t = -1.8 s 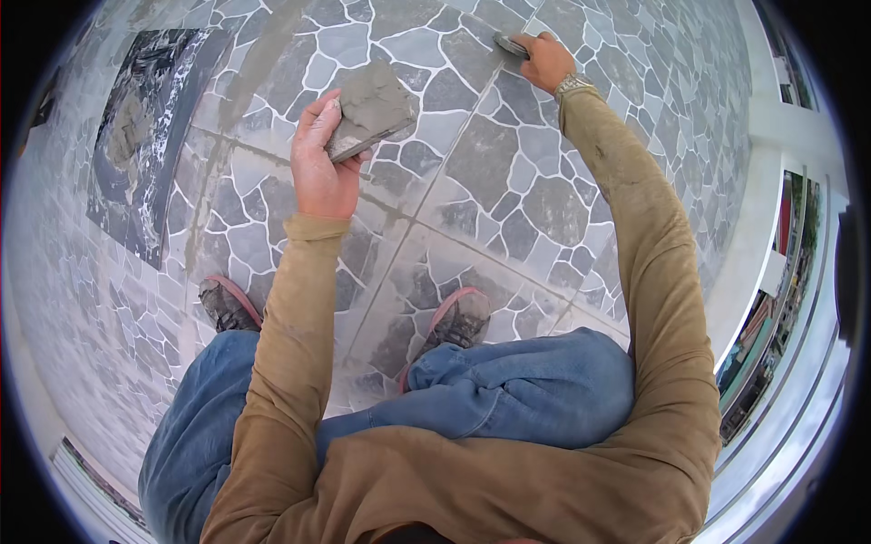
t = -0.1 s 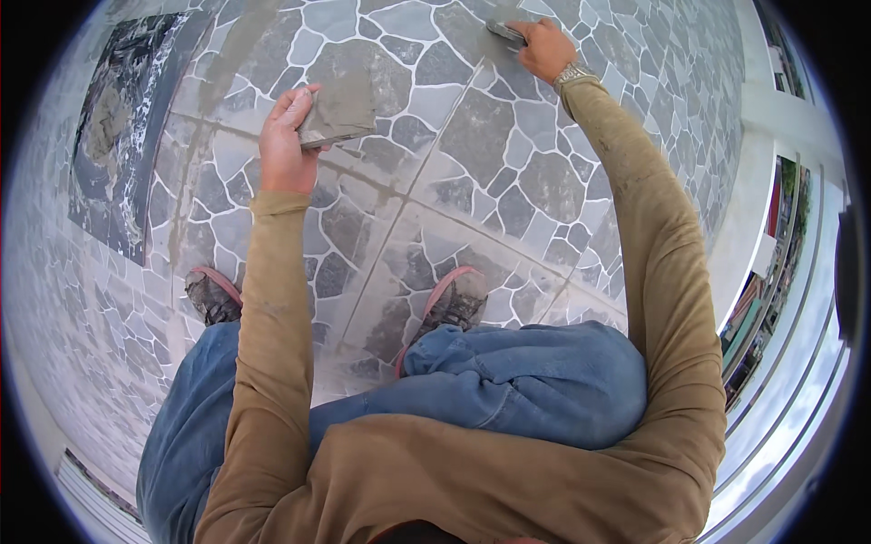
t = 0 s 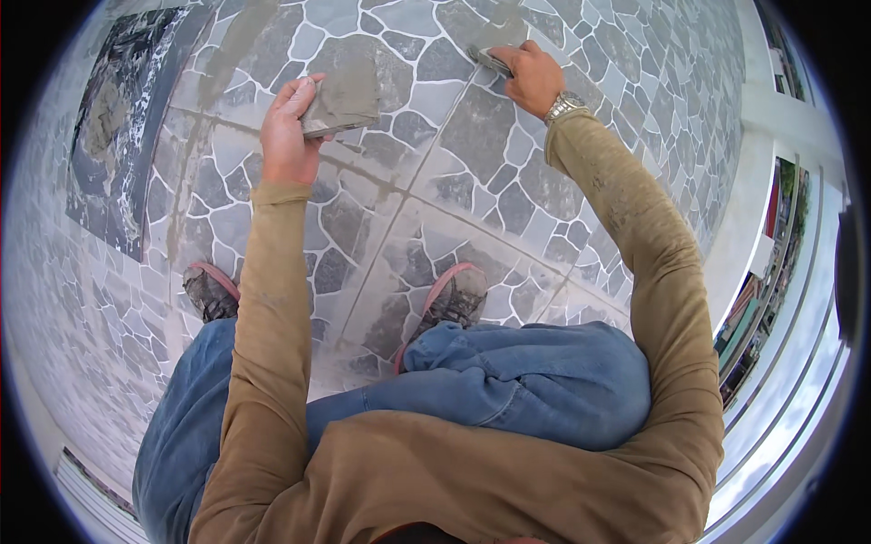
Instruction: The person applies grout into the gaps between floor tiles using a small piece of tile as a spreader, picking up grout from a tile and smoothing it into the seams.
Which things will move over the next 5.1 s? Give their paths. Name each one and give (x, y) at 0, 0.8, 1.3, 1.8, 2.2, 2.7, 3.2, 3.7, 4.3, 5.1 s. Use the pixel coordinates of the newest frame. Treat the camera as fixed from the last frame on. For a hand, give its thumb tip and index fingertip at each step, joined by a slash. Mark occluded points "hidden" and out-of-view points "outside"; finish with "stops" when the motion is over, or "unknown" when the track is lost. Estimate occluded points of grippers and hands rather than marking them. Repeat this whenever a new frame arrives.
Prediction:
flat tile piece heaped with grout: (340, 99) (327, 99) (318, 102) (346, 98) (434, 128) (430, 113) (415, 99) (413, 134) (411, 148) (323, 90)
small dark grey tile spreader: (493, 61) (524, 32) (478, 75) (474, 94) (539, 98) (510, 103) (521, 112) (579, 62) (474, 155) (459, 139)
left hand: (305, 82)/(324, 75) (289, 87)/(306, 78) (282, 89)/(298, 81) (312, 89)/(326, 79) (399, 110)/(411, 106) (393, 98)/(401, 92) (392, 87)/(395, 75) (382, 96)/(404, 100) (395, 104)/(411, 114) (284, 78)/(307, 71)
right hand: (520, 81)/(498, 50) (540, 48)/(525, 24) (499, 95)/(483, 70) (511, 117)/(471, 94) (539, 133)/(540, 88) (542, 121)/(510, 85) (554, 99)/(534, 104) (605, 76)/(599, 59) (514, 158)/(465, 144) (484, 164)/(449, 143)

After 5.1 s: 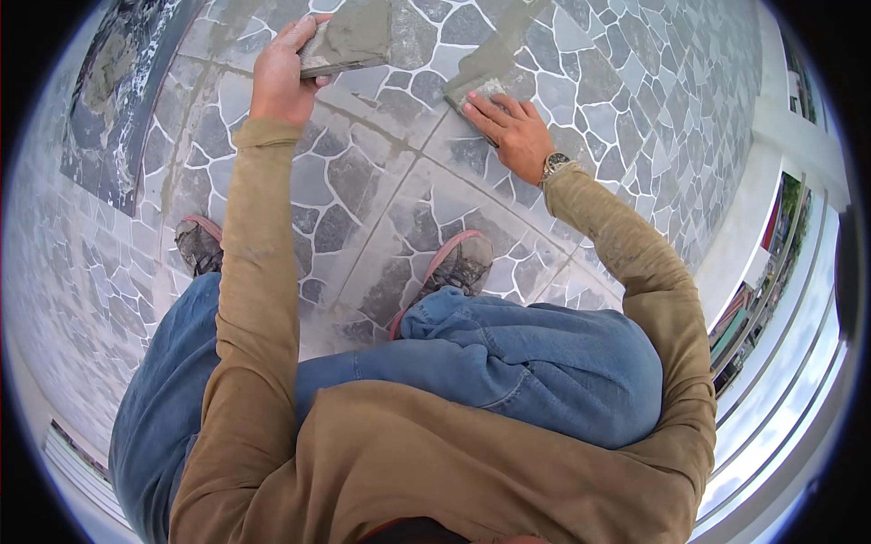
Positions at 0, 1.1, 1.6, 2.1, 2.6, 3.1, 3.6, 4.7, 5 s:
flat tile piece heaped with grout: (346, 38) (345, 32) (320, 36) (322, 44) (297, 50) (311, 44) (325, 30) (369, 120) (309, 114)
small dark grey tile spreader: (478, 105) (458, 132) (444, 128) (572, 19) (520, 53) (462, 125) outside outside outside
left hand: (307, 22)/(331, 17) (300, 16)/(326, 7) (277, 27)/(300, 10) (284, 34)/(305, 24) (257, 43)/(279, 30) (273, 34)/(296, 24) (284, 17)/(310, 2) (344, 86)/(357, 91) (286, 82)/(298, 86)
right hand: (500, 133)/(468, 107) (482, 153)/(450, 128) (463, 151)/(444, 129) (579, 38)/(576, 13) (537, 72)/(516, 40) (479, 140)/(462, 126) (543, 8)/outside outside outside

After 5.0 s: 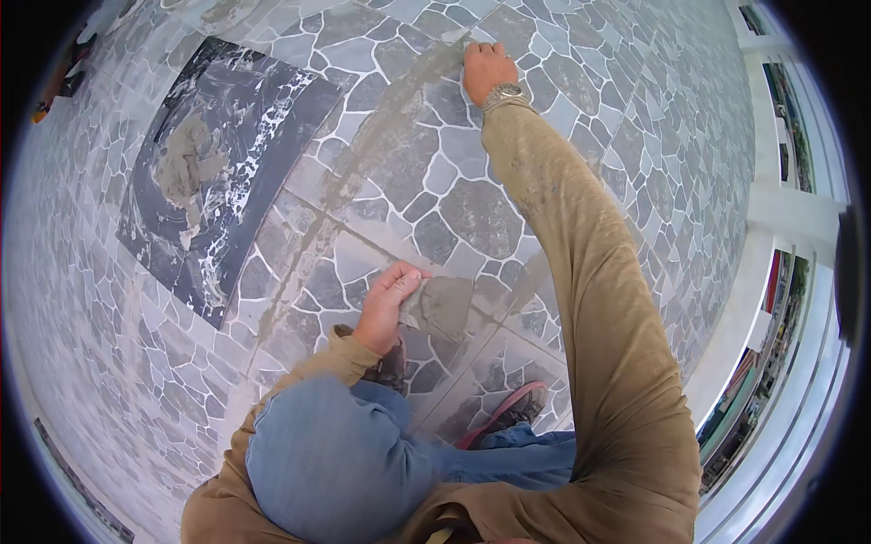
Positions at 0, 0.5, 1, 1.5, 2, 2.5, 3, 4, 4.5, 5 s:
flat tile piece heaped with grout: (437, 306) (412, 272) (410, 264) (401, 267) (420, 219) (443, 221) (440, 199) (452, 333) stops
small dark grey tile spreader: (470, 45) (466, 63) (467, 65) (468, 68) (541, 157) (517, 228) (475, 247) (517, 77) (515, 122) (564, 146)
left hand: (415, 273)/(426, 278) (384, 243)/(393, 247) (385, 235)/(397, 238) (376, 239)/(389, 241) (388, 209)/(403, 204) (404, 205)/(421, 195) (406, 221)/(404, 169) (429, 321)/(451, 311) stops
right hand: (467, 72)/(468, 59) (492, 70)/(466, 53) (490, 99)/(489, 72) (496, 74)/(465, 59) (549, 187)/(547, 149) (543, 250)/(517, 220) (514, 248)/(491, 244) (529, 92)/(523, 77) (525, 146)/(520, 122) (565, 170)/(564, 150)

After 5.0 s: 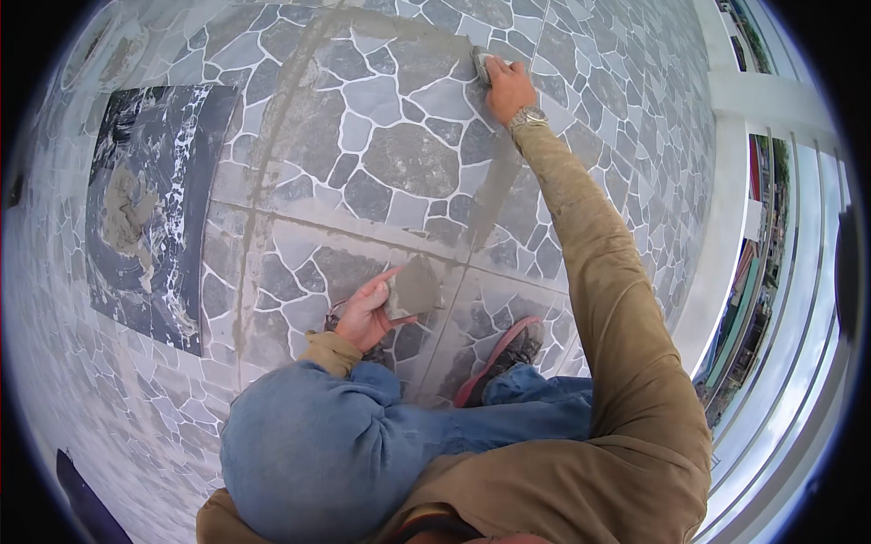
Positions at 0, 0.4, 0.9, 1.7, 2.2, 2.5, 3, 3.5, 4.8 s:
flat tile piece heaped with grout: (410, 290) (404, 293) (412, 288) (408, 301) (409, 296) (410, 292) (412, 301) (413, 301) (402, 259)
small dark grey tile spreader: (483, 65) (492, 95) (556, 83) (393, 29) (531, 76) (523, 50) (340, 12) (340, 11) (573, 98)
left hand: (384, 283)/(407, 270) (376, 284)/(400, 269) (383, 281)/(407, 268) (380, 290)/(404, 279) (382, 287)/(403, 273) (385, 283)/(406, 270) (387, 291)/(409, 277) (386, 290)/(410, 279) (380, 254)/(395, 238)
right hand: (491, 88)/(484, 69) (507, 110)/(501, 85) (571, 101)/(560, 81) (417, 23)/(384, 25) (554, 77)/(524, 72) (545, 58)/(518, 43) (362, 1)/(343, 3) outside/(333, 6) (587, 116)/(575, 89)

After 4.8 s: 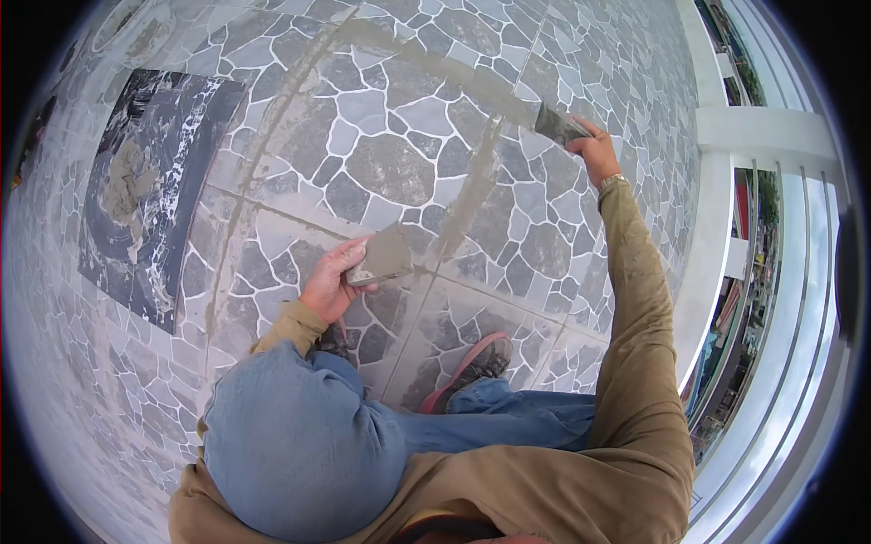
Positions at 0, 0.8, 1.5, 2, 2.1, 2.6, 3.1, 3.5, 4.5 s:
flat tile piece heaped with grout: (380, 257) (352, 179) (336, 169) (333, 170) (331, 170) (358, 208) (367, 276) (361, 284) (358, 284)
small dark grey tile spreader: (561, 126) (426, 144) (436, 145) (436, 162) (428, 157) (423, 105) outside (349, 33) (360, 21)
left hand: (359, 249)/(376, 238) (317, 176)/(339, 153) (298, 171)/(321, 145) (312, 171)/(319, 141) (313, 176)/(319, 145) (334, 207)/(345, 180) (345, 266)/(365, 252) (339, 270)/(362, 259) (336, 271)/(361, 260)
right hand: (573, 143)/(564, 118) (464, 171)/(418, 142) (459, 168)/(439, 136) (473, 144)/(458, 155) (466, 143)/(454, 155) (456, 114)/(448, 117) (408, 6)/outside (362, 46)/(356, 36) (369, 34)/(368, 24)

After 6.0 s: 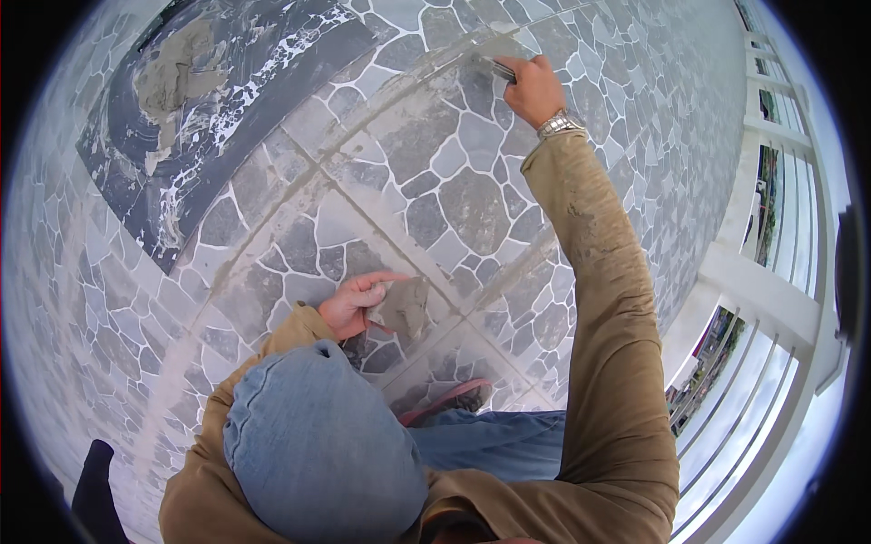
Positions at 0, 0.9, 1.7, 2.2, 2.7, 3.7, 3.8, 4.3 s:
flat tile piece heaped with grout: (399, 305) (391, 306) (384, 289) (394, 289) (385, 298) (394, 303) (392, 301) (379, 298)
small dark grey tile spreader: (499, 69) hidden (588, 232) (607, 215) (581, 154) (567, 170) (567, 131) hidden
left hand: (384, 287)/(407, 280) (378, 286)/(399, 277) (372, 280)/(392, 264) (384, 278)/(406, 266) (375, 284)/(398, 270) (385, 286)/(406, 277) (383, 286)/(405, 276) (370, 283)/(388, 269)
right hand: (508, 85)/(490, 61) (550, 72)/(516, 51) (610, 246)/(589, 223) (611, 221)/(612, 211) (591, 156)/(586, 152) (577, 157)/(577, 156) (574, 129)/(571, 121) (543, 101)/(523, 84)

